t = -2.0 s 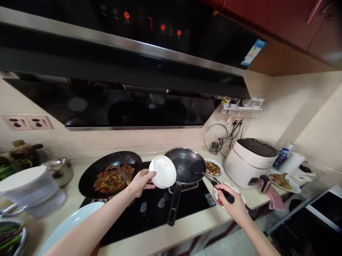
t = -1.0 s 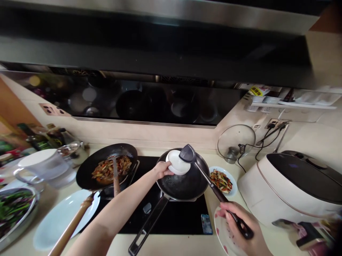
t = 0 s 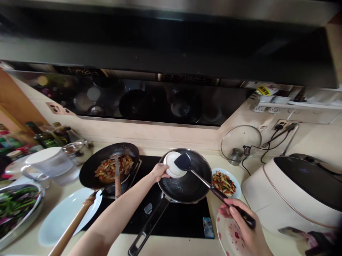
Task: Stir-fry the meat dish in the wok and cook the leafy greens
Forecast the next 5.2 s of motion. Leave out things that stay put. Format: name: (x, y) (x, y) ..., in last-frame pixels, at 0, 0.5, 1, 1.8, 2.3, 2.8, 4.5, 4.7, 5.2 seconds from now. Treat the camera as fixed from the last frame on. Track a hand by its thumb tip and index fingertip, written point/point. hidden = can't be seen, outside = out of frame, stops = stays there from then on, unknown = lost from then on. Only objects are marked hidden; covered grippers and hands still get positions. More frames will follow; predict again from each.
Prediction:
small white bowl: (175, 164) (173, 165) (171, 165) (171, 163) (169, 167) (176, 171) (185, 174) (182, 171) (182, 167)
black spatula with metal shaft: (209, 186) (213, 193) (205, 195) (206, 197) (216, 193) (215, 189) hidden (223, 198) (222, 204)
left hand: (171, 163)/(171, 166) (168, 166)/(168, 165) (171, 163)/(170, 159) (170, 160)/(169, 159) (170, 162)/(167, 161) (171, 166)/(172, 170) (176, 174)/(174, 175) (176, 173)/(174, 172) (177, 171)/(174, 167)
right hand: (230, 207)/(225, 202) (239, 229)/(230, 218) (225, 230)/(220, 221) (218, 234)/(213, 222) (226, 215)/(224, 208) (239, 209)/(234, 202) unknown

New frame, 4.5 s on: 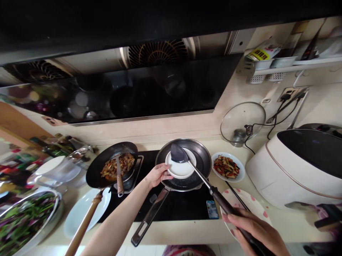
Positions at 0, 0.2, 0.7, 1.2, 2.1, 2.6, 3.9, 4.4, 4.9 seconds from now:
small white bowl: (181, 164) (178, 162) (176, 158) (176, 158) (167, 156) (165, 161) (183, 163) (180, 160) (178, 162)
black spatula with metal shaft: hidden (215, 184) (214, 191) (215, 185) (218, 179) (216, 175) (211, 185) (212, 183) (214, 192)
left hand: (171, 166)/(170, 166) (171, 165)/(169, 164) (171, 163)/(169, 159) (173, 161)/(170, 157) (165, 157)/(161, 152) (160, 158)/(155, 159) (172, 163)/(173, 166) (170, 162)/(168, 163) (168, 162)/(167, 163)

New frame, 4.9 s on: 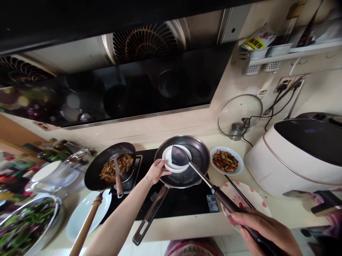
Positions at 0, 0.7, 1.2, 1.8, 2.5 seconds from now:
small white bowl: (176, 159) (174, 153) (178, 147) (182, 149) (170, 150)
left hand: (166, 160)/(165, 161) (172, 158)/(167, 151) (173, 156)/(173, 146) (176, 160)/(178, 149) (166, 154)/(163, 146)
right hand: (241, 226)/(230, 216) (236, 227)/(223, 215) (236, 232)/(226, 218) (235, 232)/(227, 220) (231, 227)/(224, 216)

